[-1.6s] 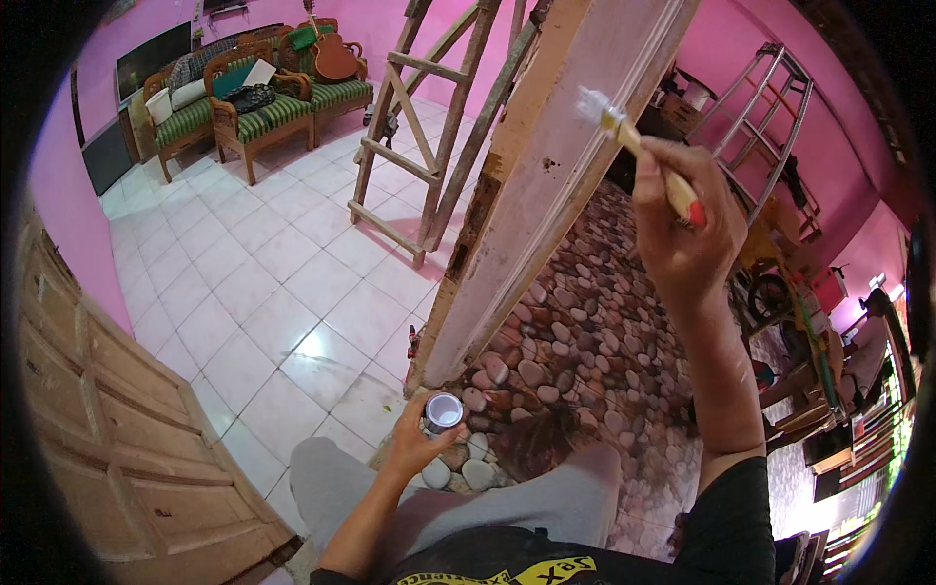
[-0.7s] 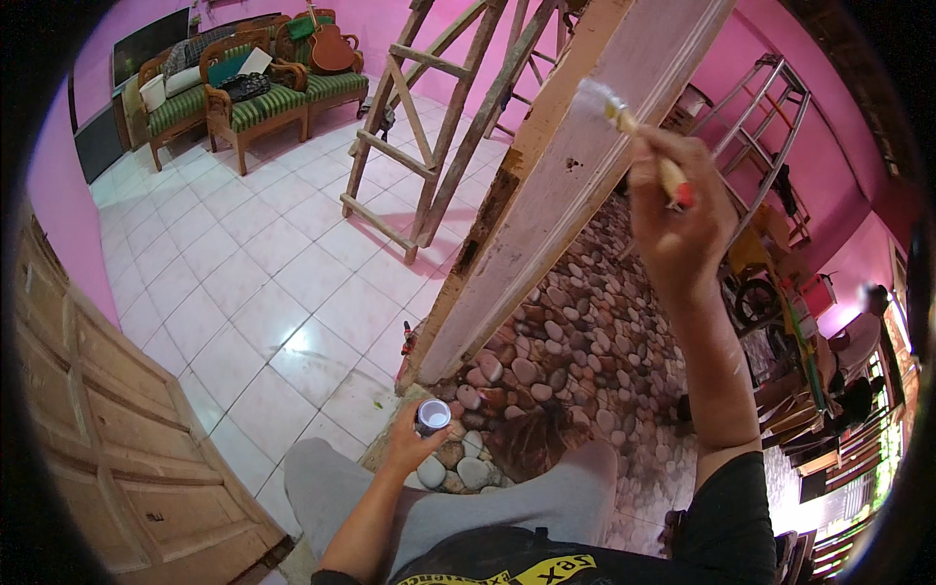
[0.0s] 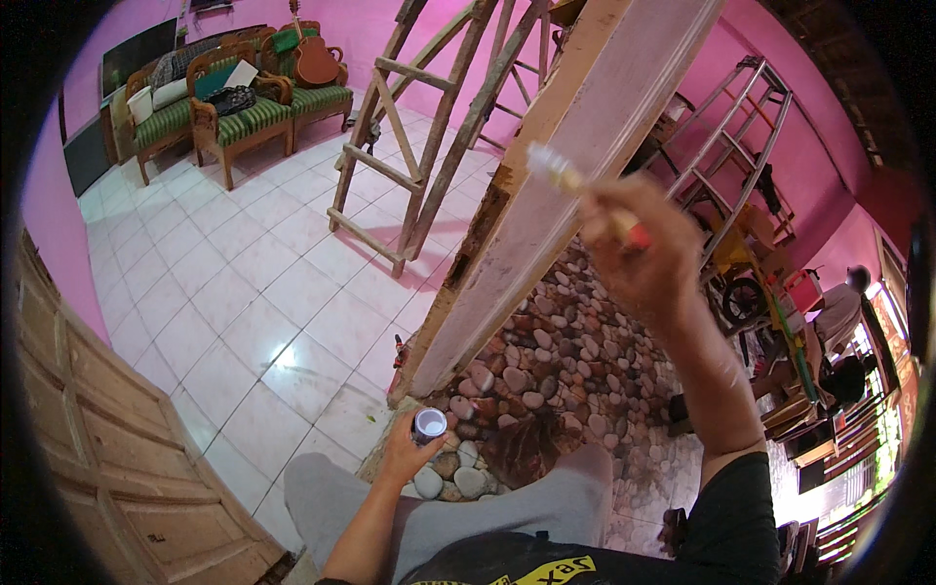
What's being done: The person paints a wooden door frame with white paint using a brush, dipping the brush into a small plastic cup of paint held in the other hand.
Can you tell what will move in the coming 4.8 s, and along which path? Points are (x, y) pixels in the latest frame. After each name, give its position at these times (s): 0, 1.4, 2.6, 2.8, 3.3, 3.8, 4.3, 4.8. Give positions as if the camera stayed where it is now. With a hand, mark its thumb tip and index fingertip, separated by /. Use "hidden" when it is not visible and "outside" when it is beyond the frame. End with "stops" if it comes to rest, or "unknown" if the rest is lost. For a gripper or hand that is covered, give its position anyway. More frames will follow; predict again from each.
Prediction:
wooden-handled paintbrush: (585, 190) (520, 286) (526, 302) (593, 225) (606, 246) (538, 308) (531, 313) (518, 305)
small cup of white paint: (429, 426) (422, 427) (429, 425) (425, 426) (420, 430) (413, 432) stops
right hand: (598, 208)/(604, 187) (545, 316)/(535, 295) (552, 312)/(546, 288) (611, 253)/(607, 235) (612, 280)/(613, 257) (542, 342)/(542, 314) (531, 341)/(535, 326) (525, 328)/(527, 307)

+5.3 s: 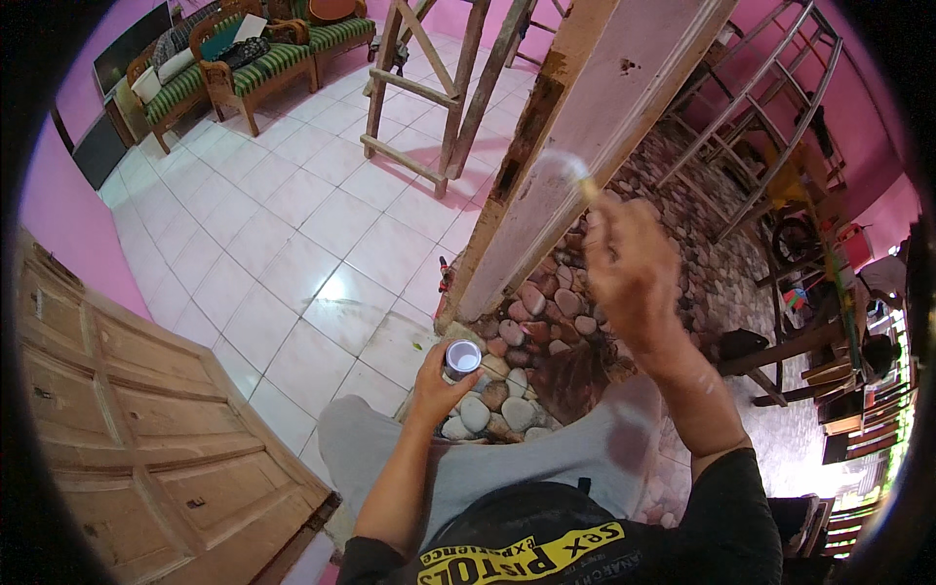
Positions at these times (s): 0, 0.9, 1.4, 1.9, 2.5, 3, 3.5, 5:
wooden-handled paintbrush: (592, 195) (570, 266) (505, 353) (521, 352) (571, 286) (571, 246) (547, 245) (545, 270)
right hand: (591, 237)/(595, 209) (583, 288)/(585, 274) (519, 359)/(522, 349) (538, 355)/(538, 349) (587, 302)/(590, 287) (588, 275)/(578, 253) (570, 262)/(559, 241) (556, 296)/(550, 277)

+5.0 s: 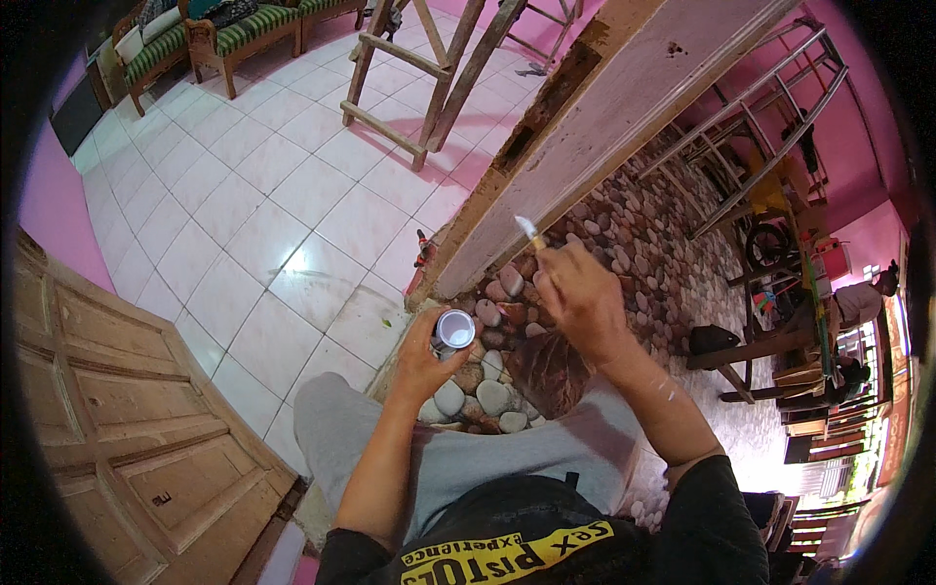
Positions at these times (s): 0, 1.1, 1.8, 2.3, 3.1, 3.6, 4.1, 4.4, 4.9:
wooden-handled paintbrush: (540, 246) (581, 234) (588, 243) (778, 96) hidden hidden hidden hidden hidden
small cup of white paint: (455, 332) (421, 336) (416, 352) (445, 354) (874, 432) hidden hidden hidden hidden
left hand: (469, 345)/(449, 313) (440, 350)/(421, 320) (440, 365)/(417, 335) (472, 370)/(444, 331) (856, 445)/(861, 322) unknown
right hand: (550, 273)/(546, 252) (580, 267)/(584, 244) (591, 261)/(592, 246) (778, 127)/(782, 111) unknown

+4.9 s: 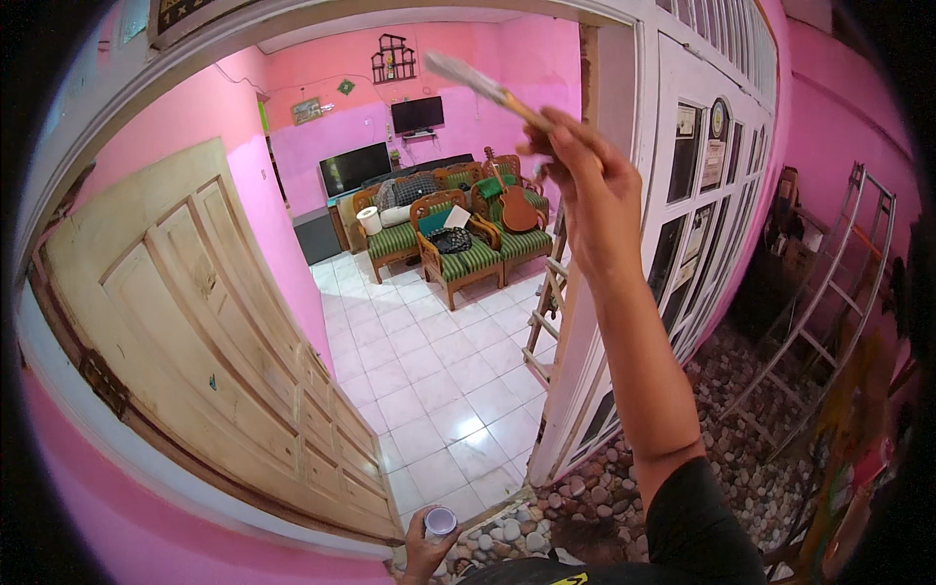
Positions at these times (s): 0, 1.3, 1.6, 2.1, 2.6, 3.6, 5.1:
wooden-handled paintbrush: (515, 107) (484, 66) (606, 87) (587, 69) (580, 77) (580, 75) (346, 66)
small cup of white paint: (439, 522) (426, 494) (438, 490) (434, 498) (434, 496) (436, 494) (417, 512)
left hand: (461, 529)/(439, 512) (451, 501)/(428, 483) (458, 498)/(436, 479) (455, 501)/(433, 481) (454, 500)/(432, 481) (457, 500)/(434, 481) (439, 513)/(413, 499)
right hand: (565, 130)/(550, 114) (517, 101)/(498, 80) (617, 108)/(594, 88) (595, 97)/(569, 84) (592, 103)/(570, 80) (565, 98)/(557, 74) (341, 106)/(343, 79)

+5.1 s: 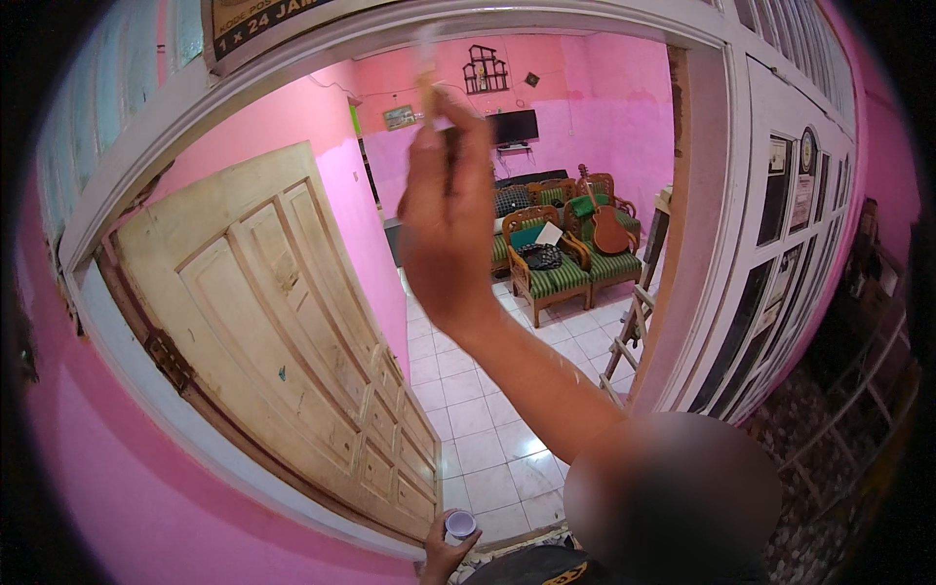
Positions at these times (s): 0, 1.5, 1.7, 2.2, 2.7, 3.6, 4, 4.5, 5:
wooden-handled paintbrush: (427, 94) (340, 114) (514, 86) (488, 72) (537, 76) (618, 122) (589, 105) (625, 86) (643, 77)
right hand: (424, 137)/(425, 106) (365, 152)/(359, 123) (517, 118)/(514, 96) (465, 101)/(482, 86) (534, 102)/(527, 86) (617, 128)/(615, 120) (605, 124)/(604, 111) (638, 109)/(640, 99) (642, 89)/(642, 80)

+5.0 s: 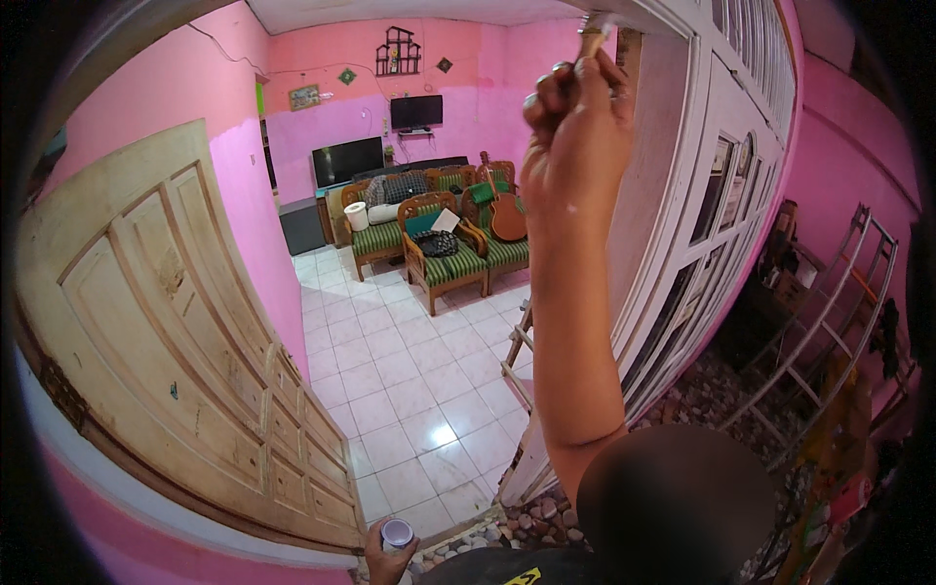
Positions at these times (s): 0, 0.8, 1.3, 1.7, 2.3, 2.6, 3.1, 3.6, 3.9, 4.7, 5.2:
wooden-handled paintbrush: (591, 48) (618, 89) (566, 70) (242, 56) (130, 138) (202, 294) (249, 507) (253, 529) (247, 541) (267, 536) (283, 527)
small cup of white paint: (396, 535) (395, 537) (397, 543) (375, 555) (329, 572) (308, 567) (275, 547) (272, 541) (262, 545) (258, 548) (256, 549)
left hand: (417, 539)/(391, 520) (416, 540)/(390, 522) (415, 544)/(387, 528) (397, 555)/(366, 542) (353, 573)/(320, 558) (330, 569)/(295, 555) (296, 544)/(256, 533) (293, 543)/(256, 528) (283, 549)/(246, 530) stops
right hand: (588, 61)/(588, 53) (618, 102)/(616, 90) (551, 86)/(554, 74) (215, 95)/(253, 63) (135, 174)/(145, 147) (218, 328)/(218, 306) (267, 495)/(255, 490) (265, 525)/(260, 521) (258, 539)/(256, 534) (268, 521)/(279, 526) (289, 511)/(294, 520)

